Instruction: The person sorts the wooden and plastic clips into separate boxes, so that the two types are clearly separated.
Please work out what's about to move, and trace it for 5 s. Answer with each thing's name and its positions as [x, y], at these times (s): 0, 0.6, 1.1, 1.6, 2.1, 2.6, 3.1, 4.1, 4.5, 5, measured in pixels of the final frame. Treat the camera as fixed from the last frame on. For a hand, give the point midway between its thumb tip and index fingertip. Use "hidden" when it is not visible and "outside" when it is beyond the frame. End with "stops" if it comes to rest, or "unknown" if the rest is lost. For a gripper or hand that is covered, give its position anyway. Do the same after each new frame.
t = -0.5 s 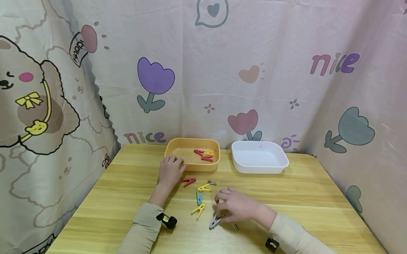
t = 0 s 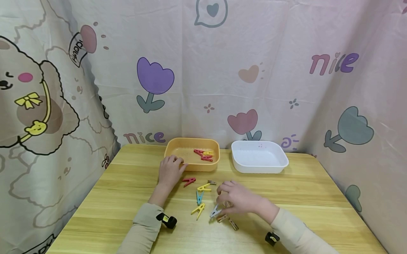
light gray plastic clip: [215, 212] [213, 195] [212, 180] [209, 164] [204, 153] [201, 145] [198, 145] [196, 159] stops
right hand: [215, 212] [214, 194] [212, 179] [210, 165] [206, 154] [202, 147] [199, 148] [195, 148] [197, 148] [201, 148]

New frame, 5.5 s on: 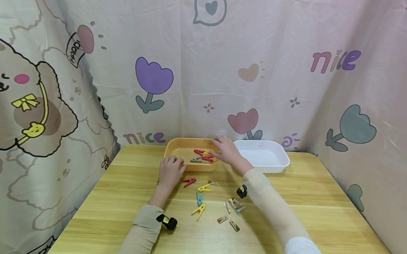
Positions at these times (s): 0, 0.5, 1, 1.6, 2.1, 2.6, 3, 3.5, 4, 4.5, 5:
yellow plastic clip: [204, 188] [204, 188] [204, 188] [204, 188] [204, 188] [203, 189] [204, 188] [205, 182] [208, 172] [208, 162] [207, 154]
right hand: [205, 149] [210, 157] [210, 171] [205, 188] [203, 191] [202, 191] [202, 190] [205, 183] [207, 174] [209, 164] [206, 156]

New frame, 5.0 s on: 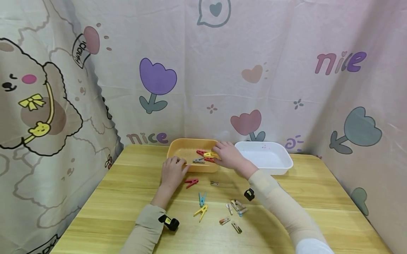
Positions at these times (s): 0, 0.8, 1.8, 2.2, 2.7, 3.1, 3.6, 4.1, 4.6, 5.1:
yellow plastic clip: [210, 155] [205, 143] [194, 141] [192, 155] stops
right hand: [209, 157] [205, 144] [191, 143] [190, 143] [191, 143] [194, 145] [197, 150] [196, 158] [193, 171] [191, 182]

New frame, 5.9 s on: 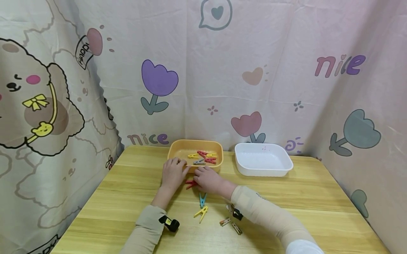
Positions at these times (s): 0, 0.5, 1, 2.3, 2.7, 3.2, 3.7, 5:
red plastic clip: [192, 184] [193, 184] [197, 183] [209, 162] [207, 157] [201, 152] [197, 145] [189, 151]
right hand: [191, 186] [193, 186] [197, 183] [209, 164] [207, 160] [200, 154] [195, 148] [189, 140]

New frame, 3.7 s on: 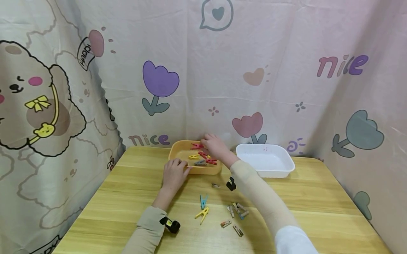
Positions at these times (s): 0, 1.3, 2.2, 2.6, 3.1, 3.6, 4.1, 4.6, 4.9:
red plastic clip: [198, 146] [189, 152] stops
right hand: [196, 148] [190, 140] [196, 143] [197, 146] [201, 151] [204, 160] [204, 170] [204, 184] [204, 190]

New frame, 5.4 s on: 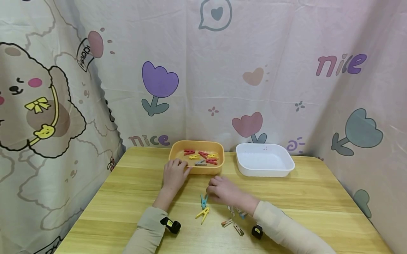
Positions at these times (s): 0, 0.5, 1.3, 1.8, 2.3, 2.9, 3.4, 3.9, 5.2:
turquoise plastic clip: [203, 202] [204, 202] [205, 195] [207, 185] [208, 174] [208, 163] [205, 156] [201, 149] [186, 148]
right hand: [204, 198] [204, 199] [206, 194] [208, 183] [209, 174] [209, 162] [207, 154] [201, 149] [184, 147]

